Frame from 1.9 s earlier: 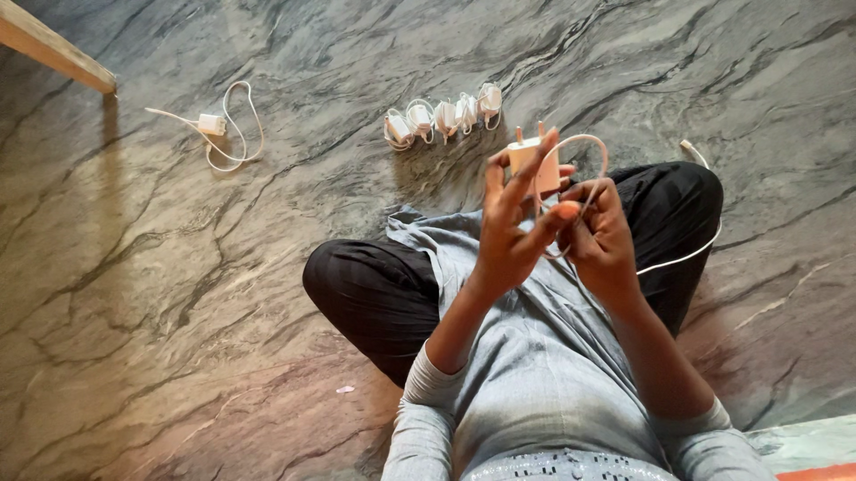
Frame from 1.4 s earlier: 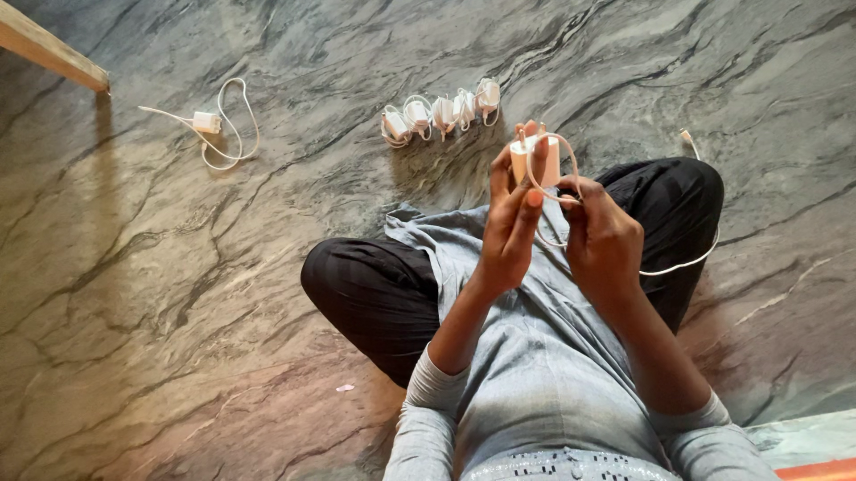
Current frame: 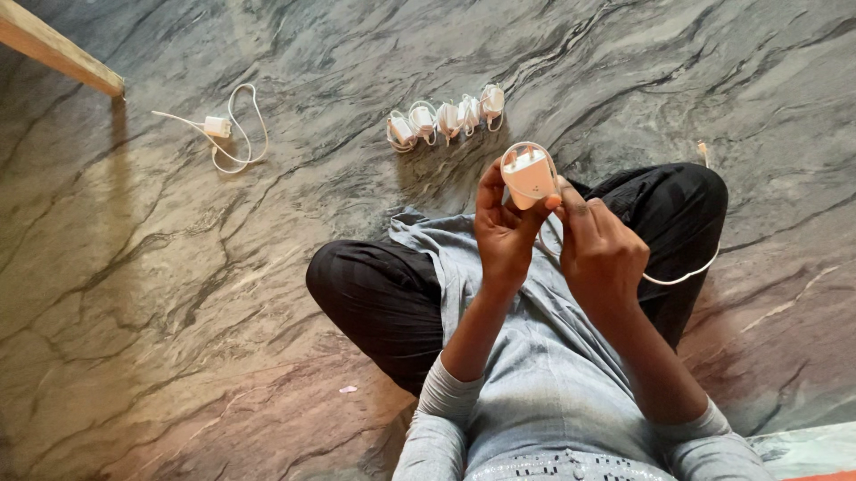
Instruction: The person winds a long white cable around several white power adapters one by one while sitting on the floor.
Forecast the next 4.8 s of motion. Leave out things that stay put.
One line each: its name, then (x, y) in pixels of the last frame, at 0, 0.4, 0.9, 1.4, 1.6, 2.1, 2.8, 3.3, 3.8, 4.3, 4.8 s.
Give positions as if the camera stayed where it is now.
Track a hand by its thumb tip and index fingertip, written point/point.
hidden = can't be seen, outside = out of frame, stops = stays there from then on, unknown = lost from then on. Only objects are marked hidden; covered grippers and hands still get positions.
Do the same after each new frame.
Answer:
white power adapter with cable: (530, 178) (524, 182) (527, 187) (541, 179) (542, 179) (536, 178) (528, 188) (505, 182) (458, 157) (535, 220) (542, 220)
left hand: (549, 201)/(512, 158) (546, 194)/(504, 162) (541, 198)/(510, 169) (550, 198)/(521, 169) (547, 197)/(518, 170) (546, 195)/(522, 166) (541, 202)/(515, 184) (521, 196)/(496, 178) (473, 167)/(451, 154) (539, 238)/(533, 204) (549, 238)/(540, 207)
right hand: (564, 209)/(566, 188) (558, 205)/(568, 202) (582, 192)/(587, 186) (561, 199)/(572, 198) (563, 193)/(574, 194) (552, 195)/(566, 199) (549, 208)/(560, 206) (533, 216)/(537, 199) (591, 219)/(592, 206) (617, 171)/(625, 164) (568, 181)/(581, 165)

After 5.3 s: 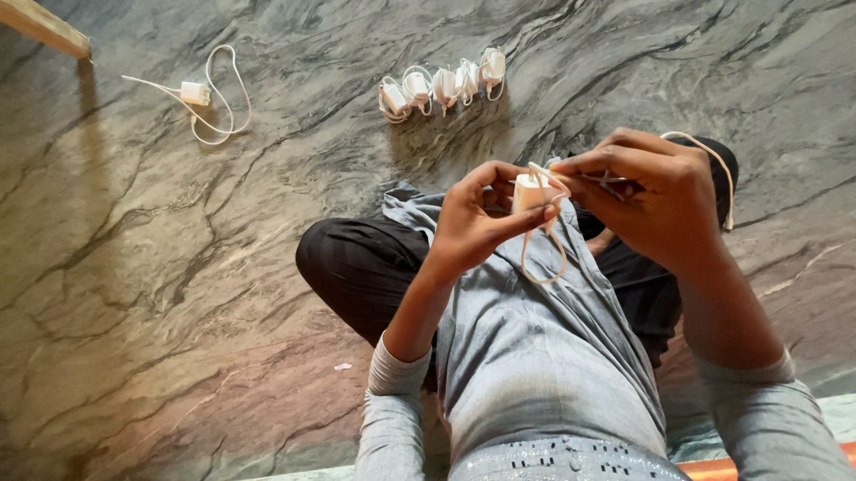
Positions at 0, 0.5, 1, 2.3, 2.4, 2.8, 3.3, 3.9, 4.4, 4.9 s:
white power adapter with cable: (535, 196) (524, 177) (530, 177) (526, 177) (528, 178) (531, 184) (511, 196) (575, 282) (562, 270) (523, 219)
left hand: (548, 212)/(533, 183) (530, 181)/(518, 162) (544, 190)/(520, 157) (538, 200)/(518, 169) (538, 201)/(517, 165) (536, 208)/(525, 175) (515, 222)/(506, 190) (571, 305)/(578, 262) (549, 283)/(556, 240) (510, 224)/(510, 187)
right hand: (563, 181)/(566, 159) (571, 187)/(562, 162) (574, 206)/(576, 189) (564, 234)/(558, 195) (566, 234)/(555, 197) (564, 237)/(553, 203) (614, 239)/(604, 222) (644, 192)/(647, 170) (587, 236)/(592, 213) (550, 272)/(549, 255)

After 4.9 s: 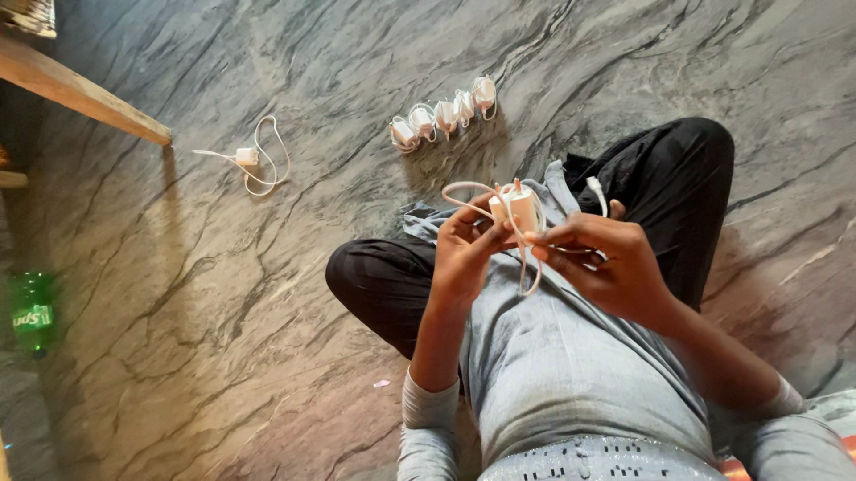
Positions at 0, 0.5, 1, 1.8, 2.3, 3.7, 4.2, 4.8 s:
white power adapter with cable: (515, 214) (513, 204) (508, 205) (550, 234) (510, 182) stops
left hand: (506, 221)/(505, 192) (505, 215)/(500, 187) (506, 215)/(497, 183) (551, 251)/(544, 204) (516, 183)/(501, 165) (512, 186)/(496, 165) (514, 184)/(496, 170) (509, 181)/(489, 167)
right hand: (542, 255)/(537, 238) (546, 245)/(542, 231) (559, 253)/(549, 233) (567, 217)/(571, 200) (540, 211)/(541, 189) (570, 190)/(570, 191) (571, 185)/(571, 189) (547, 216)/(548, 215)

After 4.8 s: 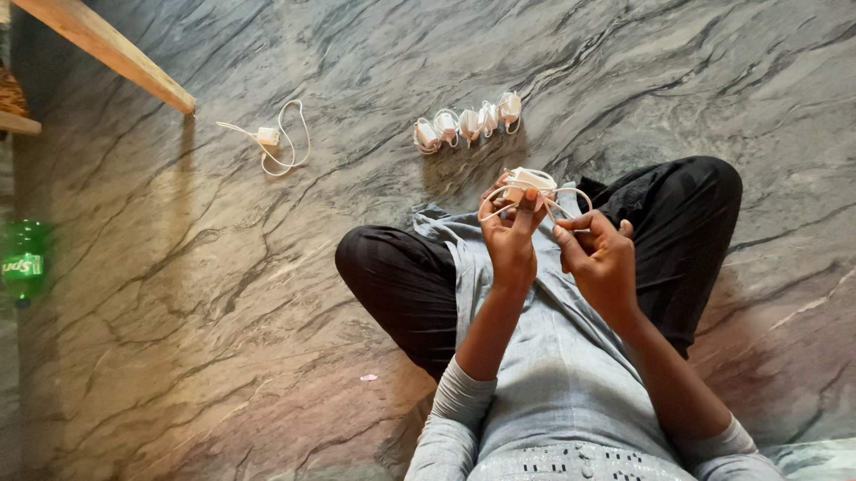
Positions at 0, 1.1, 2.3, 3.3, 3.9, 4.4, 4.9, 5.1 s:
white power adapter with cable: (528, 190) (496, 179) (558, 232) (565, 260) (563, 261) (552, 230) (557, 234) (549, 236)
left hand: (528, 193)/(509, 178) (505, 194)/(481, 164) (565, 252)/(552, 207) (560, 282)/(569, 236) (557, 285)/(577, 239) (552, 252)/(559, 214) (559, 252)/(565, 226) (551, 250)/(549, 227)
right hand: (560, 231)/(561, 230) (610, 259)/(600, 243) (559, 194)/(568, 178) (595, 250)/(570, 223) (588, 255)/(569, 244) (586, 221)/(578, 205) (582, 225)/(585, 210) (603, 232)/(586, 216)

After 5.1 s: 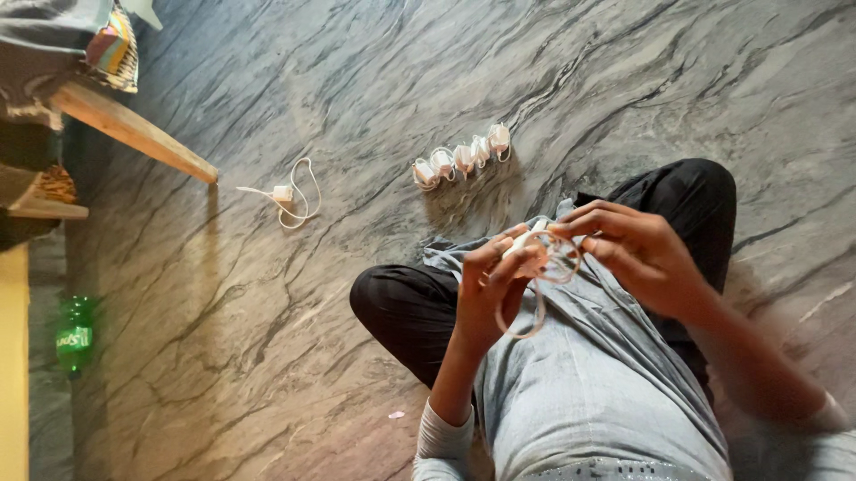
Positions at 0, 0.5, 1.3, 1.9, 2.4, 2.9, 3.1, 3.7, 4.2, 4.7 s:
white power adapter with cable: (532, 255) (534, 260) (522, 244) (520, 235) (527, 242) (527, 234) (525, 231) (522, 223) (530, 216) (541, 202)
left hand: (538, 269)/(530, 247) (531, 277)/(514, 240) (508, 253)/(507, 218) (508, 241)/(500, 207) (519, 242)/(506, 217) (505, 228)/(512, 207) (497, 225)/(506, 208) (500, 219)/(499, 206) (505, 219)/(503, 196) (533, 219)/(520, 191)
right hand: (581, 246)/(563, 233) (563, 246)/(562, 223) (562, 247)/(551, 228) (557, 251)/(548, 218) (556, 256)/(548, 236) (552, 247)/(548, 235) (548, 241)/(544, 227) (544, 242)/(538, 214) (544, 238)/(549, 194) (562, 222)/(568, 184)

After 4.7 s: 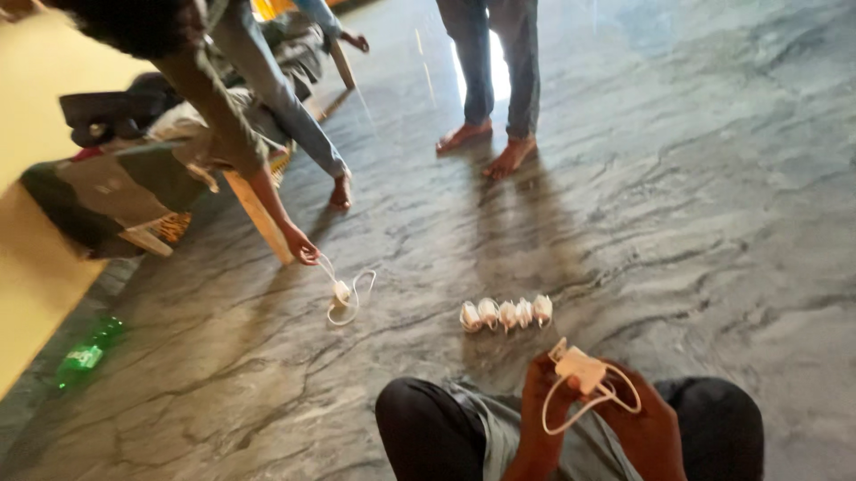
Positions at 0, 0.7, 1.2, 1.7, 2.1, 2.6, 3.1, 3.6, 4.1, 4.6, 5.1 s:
white power adapter with cable: (580, 371) (583, 371) (584, 373) (585, 370) (584, 371) (584, 368) (537, 367) (584, 383) (596, 383) (571, 389) (545, 389)
left hand: (574, 381)/(564, 356) (575, 373)/(564, 355) (573, 374)/(566, 356) (577, 373)/(569, 354) (578, 377)/(563, 358) (574, 380)/(563, 354) (528, 380)/(519, 358) (573, 395)/(564, 359) (598, 405)/(570, 348) (577, 399)/(565, 358) (539, 388)/(534, 359)
right hand: (595, 397)/(604, 366) (587, 399)/(598, 367) (593, 396)/(603, 366) (593, 394)/(606, 365) (596, 395)/(605, 364) (597, 396)/(610, 371) (646, 387)/(642, 353) (624, 391)/(609, 370) (616, 408)/(617, 379) (620, 404)/(614, 384) (689, 383)/(689, 394)

